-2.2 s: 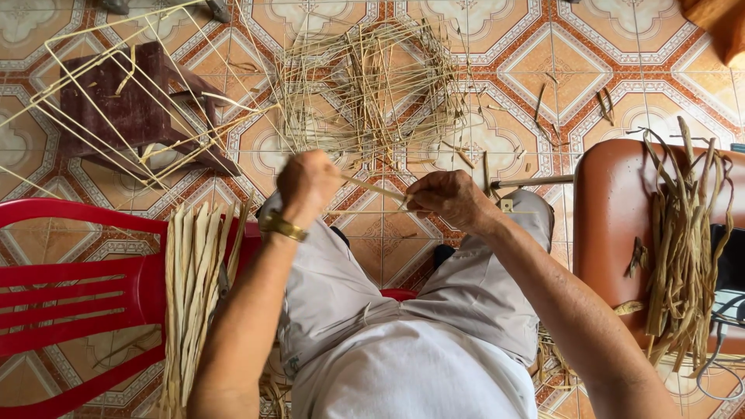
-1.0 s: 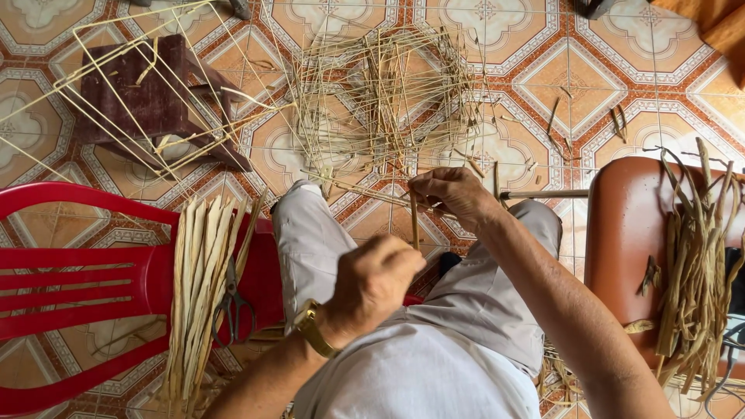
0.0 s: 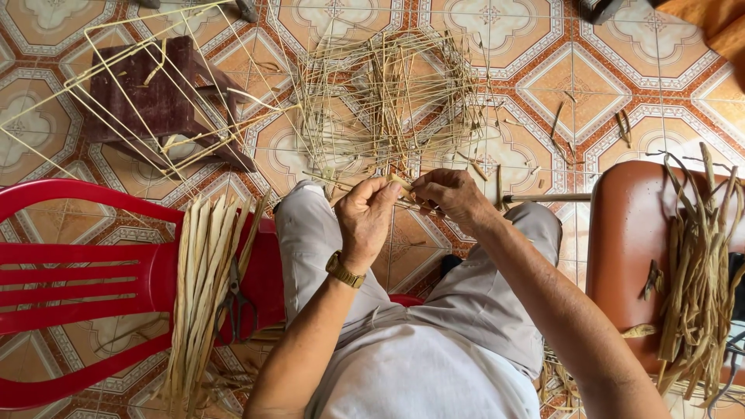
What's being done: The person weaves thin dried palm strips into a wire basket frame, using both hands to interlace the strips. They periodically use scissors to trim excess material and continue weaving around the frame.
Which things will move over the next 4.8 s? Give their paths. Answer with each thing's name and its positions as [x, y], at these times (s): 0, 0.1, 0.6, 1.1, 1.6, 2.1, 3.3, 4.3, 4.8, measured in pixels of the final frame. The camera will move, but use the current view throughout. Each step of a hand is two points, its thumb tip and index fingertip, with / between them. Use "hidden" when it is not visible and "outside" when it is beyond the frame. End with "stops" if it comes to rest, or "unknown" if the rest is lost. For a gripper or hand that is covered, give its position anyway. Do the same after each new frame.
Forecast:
thin pale palm strip: [399, 183] [401, 181] [408, 199] [409, 197] [386, 179] [406, 193] [392, 187] [401, 197] [388, 181]
left hand: [395, 186]/[397, 183] [401, 190]/[399, 183] [399, 206]/[399, 202] [408, 183]/[402, 193] [343, 153]/[342, 153] [395, 204]/[393, 201] [375, 175]/[382, 176] [395, 183]/[382, 176] [348, 155]/[347, 150]

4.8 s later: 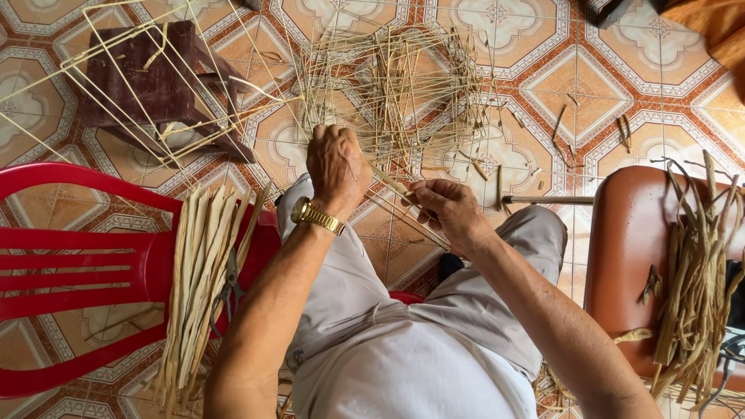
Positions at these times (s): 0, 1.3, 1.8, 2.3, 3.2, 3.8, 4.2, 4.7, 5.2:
thin pale palm strip: [391, 184] [398, 200] [391, 190] [390, 195] [420, 189] [397, 203] [412, 195] [409, 186] [410, 184]
left hand: [352, 157]/[351, 152] [392, 214]/[393, 214] [379, 200]/[376, 195] [379, 198]/[374, 194] [419, 183]/[418, 192] [368, 209]/[367, 217] [388, 200]/[388, 188] [400, 187]/[399, 178] [404, 185]/[404, 174]
right hand: [417, 188]/[410, 194] [406, 203]/[403, 191] [404, 194]/[404, 185] [408, 198]/[401, 187] [428, 175]/[416, 181] [433, 191]/[422, 199] [435, 189]/[425, 193] [417, 199]/[419, 192] [414, 198]/[417, 196]

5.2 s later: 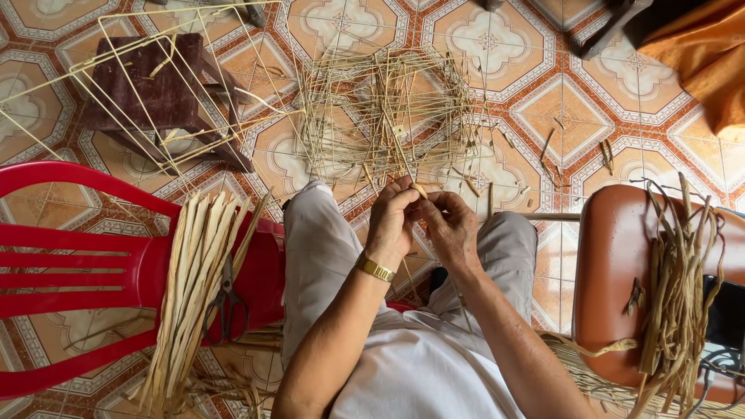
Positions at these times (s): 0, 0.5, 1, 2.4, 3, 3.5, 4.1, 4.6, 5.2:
dark-handled metal scissors: [227, 292] [227, 292] [227, 292] [227, 292] [227, 292] [227, 292] [227, 292] [227, 292] [219, 279]
beige wire basket frame: [417, 209] [418, 210] [416, 213] [413, 236] [407, 244] [420, 227] [433, 225] [421, 214] [403, 215]
thin pale palm strip: [419, 190] [421, 191] [413, 195] [423, 230] [420, 241] [422, 222] [442, 218] [429, 207] [420, 201]
left hand: [413, 191]/[413, 180] [418, 193]/[413, 178] [413, 200]/[402, 178] [408, 218]/[408, 225] [394, 236]/[400, 228] [404, 235]/[398, 240] [419, 217]/[424, 217] [412, 214]/[403, 219] [230, 285]/[226, 282]
right hand: [423, 203]/[425, 201] [425, 205]/[426, 203] [422, 209]/[423, 203] [424, 244]/[425, 242] [427, 254]/[425, 250] [433, 232]/[435, 228] [455, 221]/[463, 221] [443, 220]/[446, 219] [435, 206]/[437, 211]

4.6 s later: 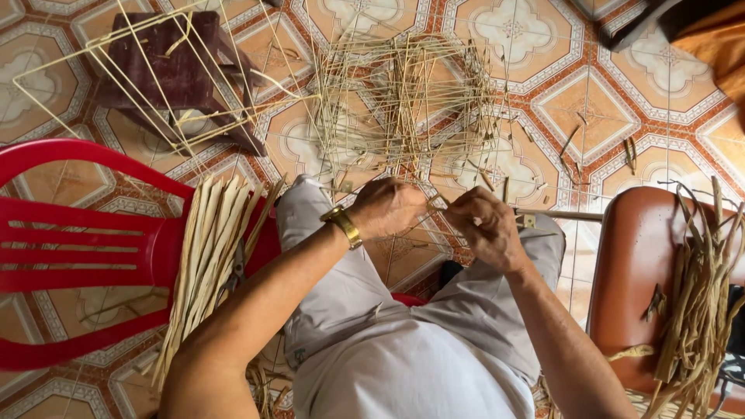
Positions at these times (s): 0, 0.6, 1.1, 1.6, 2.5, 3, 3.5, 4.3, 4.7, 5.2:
dark-handled metal scissors: [237, 265] [226, 266] [230, 276] [250, 299] [388, 268] [325, 259] [247, 260] [246, 258] [252, 250] [231, 216]
beige wire basket frame: [428, 209] [411, 210] [416, 208] [419, 211] [415, 212] [404, 216] [429, 204] [443, 117] [408, 104] hidden
left hand: [419, 209]/[410, 214] [235, 273]/[231, 270] [244, 291]/[239, 295] [281, 304]/[272, 278] [402, 279]/[414, 268] [344, 274]/[349, 251] [276, 273]/[271, 256] [259, 280]/[239, 253] [256, 285]/[241, 254] [171, 47]/[134, 37]
right hand: [450, 217]/[453, 215] [443, 201]/[445, 207] [451, 193]/[456, 198] [452, 194]/[454, 198] [441, 203]/[442, 204] [544, 183]/[498, 187] [519, 218]/[509, 212] [578, 60]/[573, 60] [514, 121]/[517, 117] [570, 157]/[564, 166]

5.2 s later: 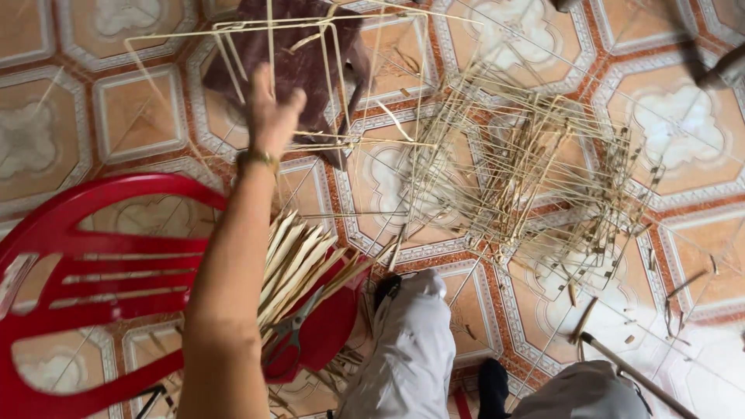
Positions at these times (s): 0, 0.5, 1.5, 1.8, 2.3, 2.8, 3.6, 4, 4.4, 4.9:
dark-handled metal scissors: [293, 326] [293, 326] hidden hidden hidden [291, 361] outside outside outside outside
beige rectangular wire frame with tabs: [343, 70] [365, 80] outside outside [720, 418] [625, 374] outside outside outside outside
long narrow dried palm strip: [355, 141] [359, 152] [595, 409] outside outside [598, 416] outside outside outside outside
left hand: [301, 91]/[264, 61] [289, 61]/[300, 64] outside outside outside [290, 360]/[279, 377] outside outside outside outside
right hand: [697, 381]/[680, 378] [678, 385]/[670, 384] outside outside outside outside outside outside outside outside

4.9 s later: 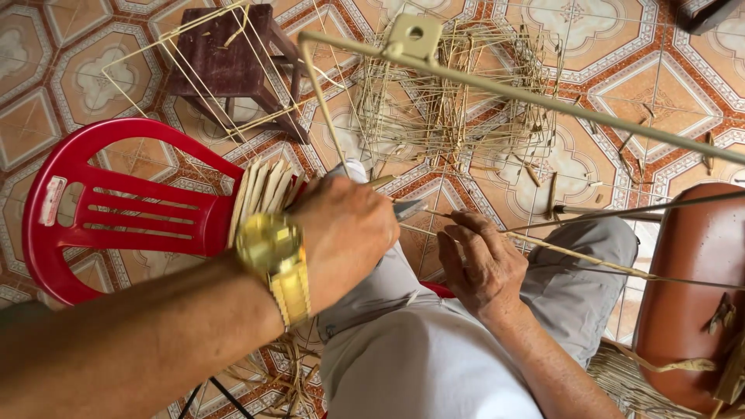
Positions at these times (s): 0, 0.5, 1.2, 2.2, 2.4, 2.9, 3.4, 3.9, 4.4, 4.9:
dark-handled metal scissors: [398, 213] [328, 280] [355, 248] [362, 221] [363, 217] [286, 253] [281, 261] [283, 248] stops
beige rectangular wire frame with tabs: [547, 180] [539, 141] [544, 134] [548, 129] [545, 127] [561, 90] [559, 136] [498, 105] [438, 157] [427, 178]
long narrow dried palm strip: [524, 239] [522, 227] [529, 214] [531, 218] [527, 217] [519, 199] [514, 222] [515, 190] hidden hidden
left hand: [357, 235]/[354, 240] [328, 317]/[346, 285] [365, 274]/[348, 253] [365, 252]/[345, 217] [365, 247]/[346, 213] [302, 269]/[282, 256] [288, 278]/[277, 262] outside [383, 187]/[388, 210] [417, 235]/[424, 252]
right hand: [443, 234]/[451, 227] [396, 175]/[409, 145] [390, 159]/[396, 176] [390, 161]/[401, 179] [390, 161]/[399, 178] [382, 164]/[406, 129] [389, 188]/[387, 180] [382, 192]/[370, 176] [641, 271]/[638, 255] outside

